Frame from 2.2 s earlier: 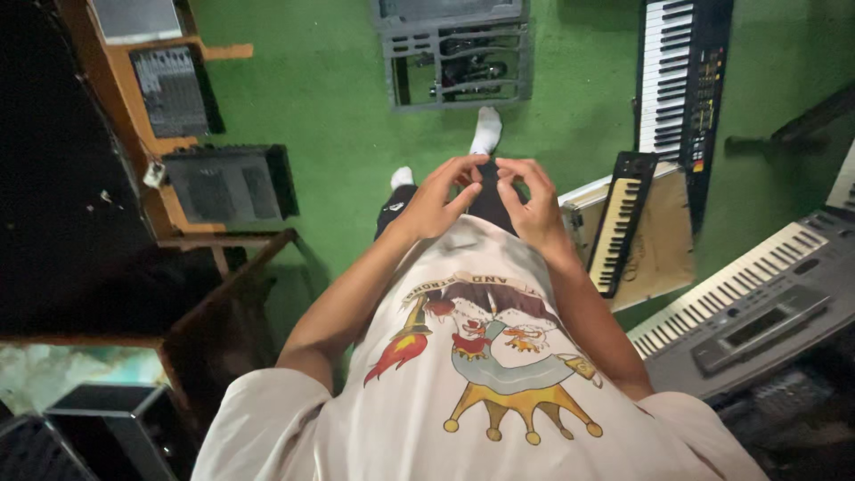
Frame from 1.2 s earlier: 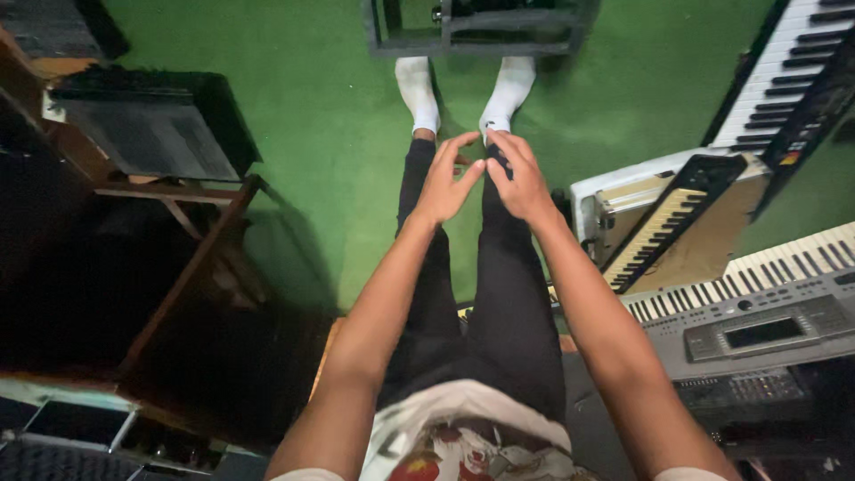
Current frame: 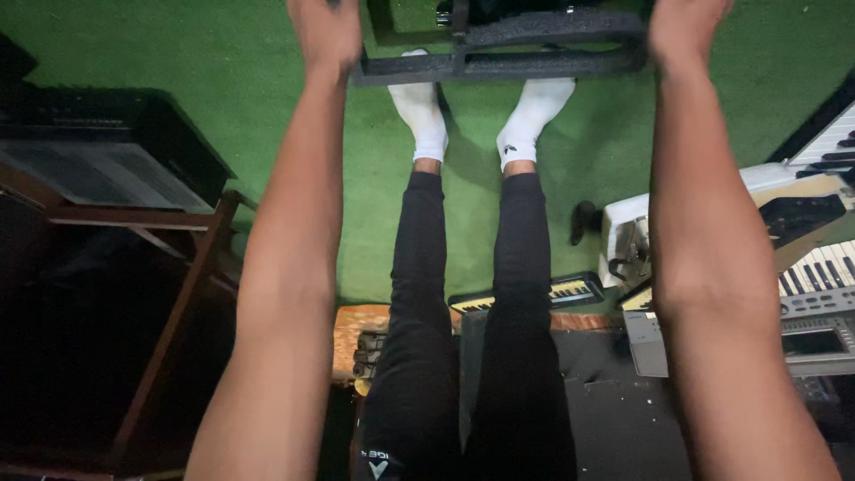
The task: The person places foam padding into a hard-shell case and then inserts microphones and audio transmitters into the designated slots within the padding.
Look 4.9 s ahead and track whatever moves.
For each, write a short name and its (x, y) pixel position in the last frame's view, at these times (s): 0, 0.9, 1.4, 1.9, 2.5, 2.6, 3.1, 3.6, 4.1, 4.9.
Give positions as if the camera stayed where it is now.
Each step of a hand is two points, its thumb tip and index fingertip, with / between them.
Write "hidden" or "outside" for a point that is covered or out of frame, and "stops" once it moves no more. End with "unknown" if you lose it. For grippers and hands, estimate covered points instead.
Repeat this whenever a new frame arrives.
gray foam insert with cutouts: (501, 29) (560, 177) outside outside outside outside outside outside outside outside
left hand: outside (319, 171)/(331, 148) outside/(176, 443) outside outside outside outside outside outside outside
right hand: (658, 1)/outside (768, 167)/(727, 138) outside unknown

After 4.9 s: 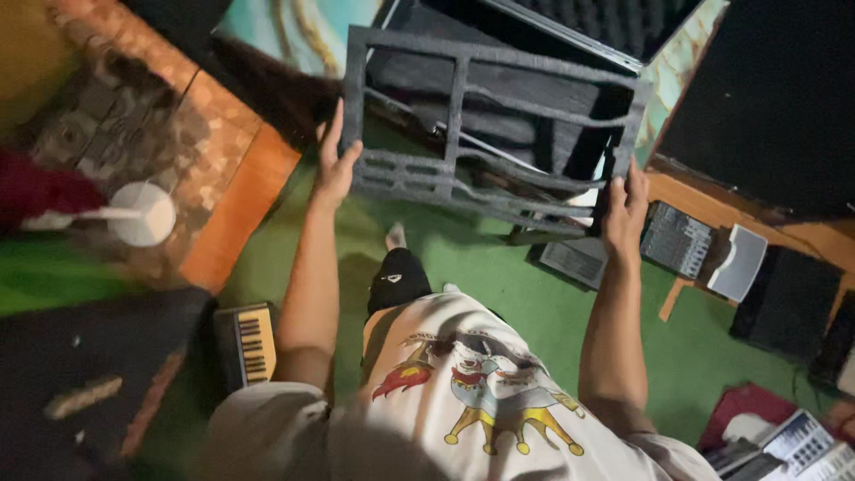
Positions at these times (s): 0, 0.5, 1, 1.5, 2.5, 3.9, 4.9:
gray foam insert with cutouts: (492, 131) (509, 65) (508, 57) (501, 60) (495, 82) (518, 80) (518, 80)
left hand: (360, 144)/(341, 102) (387, 37)/outside (395, 36)/outside (397, 46)/(389, 12) (436, 127)/(460, 81) (467, 147)/(495, 139) (467, 451)/(492, 479)
right hand: (618, 181)/(631, 157) (614, 142)/(630, 133) (612, 140)/(629, 133) (601, 136)/(615, 125) (537, 147)/(551, 136) (482, 162)/(493, 153) (466, 459)/(481, 462)

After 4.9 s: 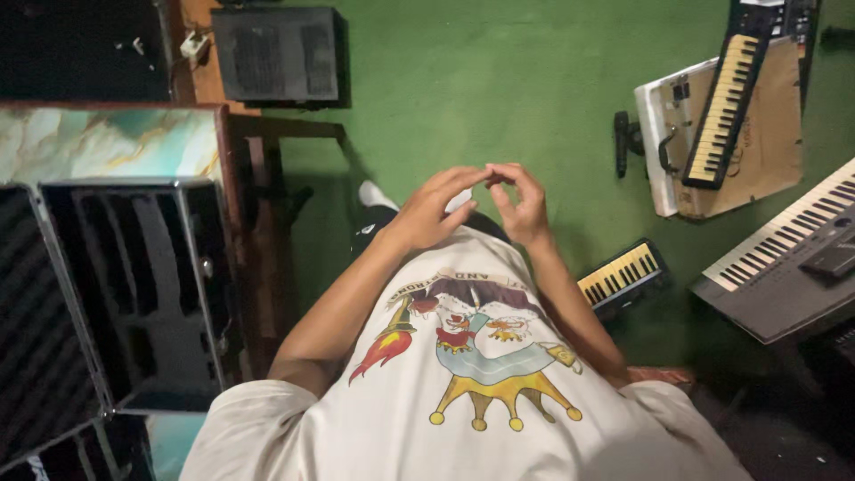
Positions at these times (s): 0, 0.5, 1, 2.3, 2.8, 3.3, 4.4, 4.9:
left hand: (471, 209)/(486, 172) (536, 94)/(554, 69) outside outside outside (500, 5)/outside outside outside
right hand: (493, 188)/(491, 170) (544, 110)/(551, 88) outside outside unknown

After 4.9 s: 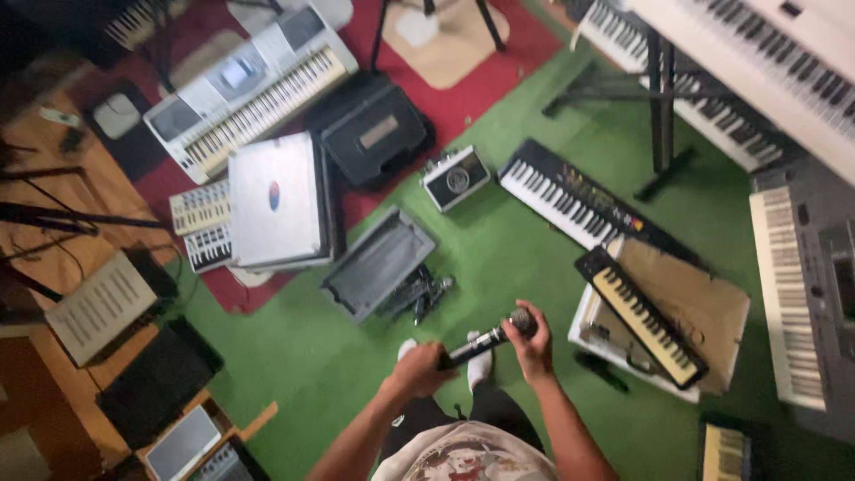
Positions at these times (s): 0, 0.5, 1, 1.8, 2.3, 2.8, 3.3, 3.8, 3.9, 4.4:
black wireless microphone: (484, 342) (507, 350) (454, 343) outside outside outside outside outside outside outside
left hand: (455, 376)/(440, 364) (497, 397)/(482, 363) (466, 379)/(451, 345) outside outside outside outside outside outside outside
right hand: (508, 326)/(518, 305) (515, 320)/(533, 285) (464, 351)/(450, 321) (412, 480)/(394, 469) outside outside outside outside outside outside

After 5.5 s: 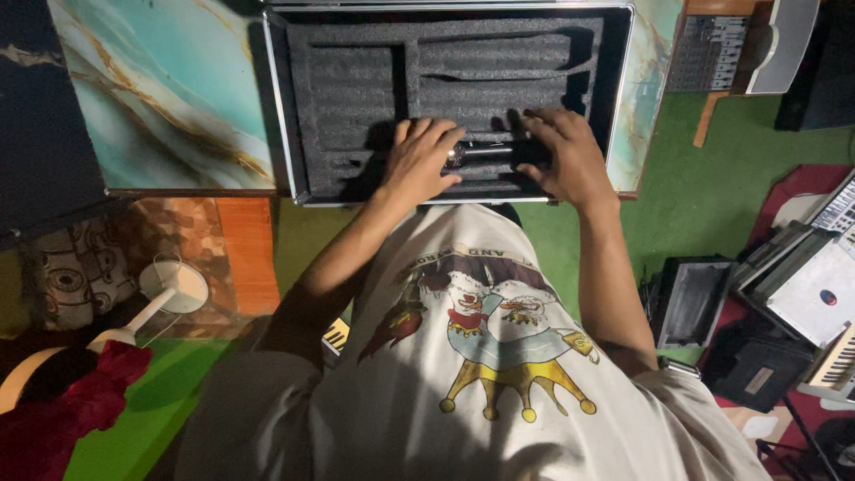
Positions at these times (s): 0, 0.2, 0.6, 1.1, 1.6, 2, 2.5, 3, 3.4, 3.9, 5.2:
left hand: (456, 179)/(460, 133) (452, 175)/(463, 137) (453, 168)/(461, 139) (485, 186)/(489, 152) (509, 203)/(506, 169) (520, 238)/(525, 211) (470, 321)/(480, 308) (520, 388)/(537, 378) (587, 470)/(597, 464) outside (676, 421)/(677, 416)
right hand: (526, 170)/(526, 125) (523, 181)/(517, 134) (524, 174)/(519, 136) (511, 175)/(518, 149) (508, 204)/(512, 182) (525, 240)/(530, 224) (472, 324)/(479, 314) (520, 390)/(532, 384) (583, 470)/(590, 467) outside (691, 443)/(693, 439)

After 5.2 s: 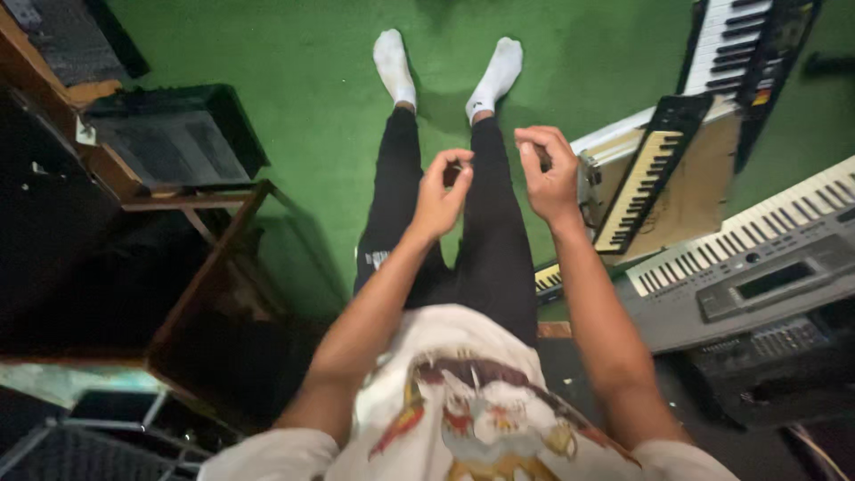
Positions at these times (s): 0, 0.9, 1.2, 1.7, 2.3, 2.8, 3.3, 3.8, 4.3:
black wireless microphone: hidden hidden outside (461, 28) (462, 57) (546, 106) (633, 246) (397, 394) (283, 471)
left hand: (468, 176)/(467, 162) (414, 34)/(404, 19) (425, 31)/(408, 13) (419, 66)/(409, 48) (406, 102)/(395, 84) (432, 140)/(427, 97) (484, 267)/(489, 235) (406, 403)/(413, 365) (315, 460)/(312, 440)
right hand: (520, 152)/(515, 142) outside outside (494, 34)/(512, 8) (508, 70)/(536, 27) (661, 124)/(733, 43) (769, 231)/(808, 200) (382, 392)/(342, 388) outside

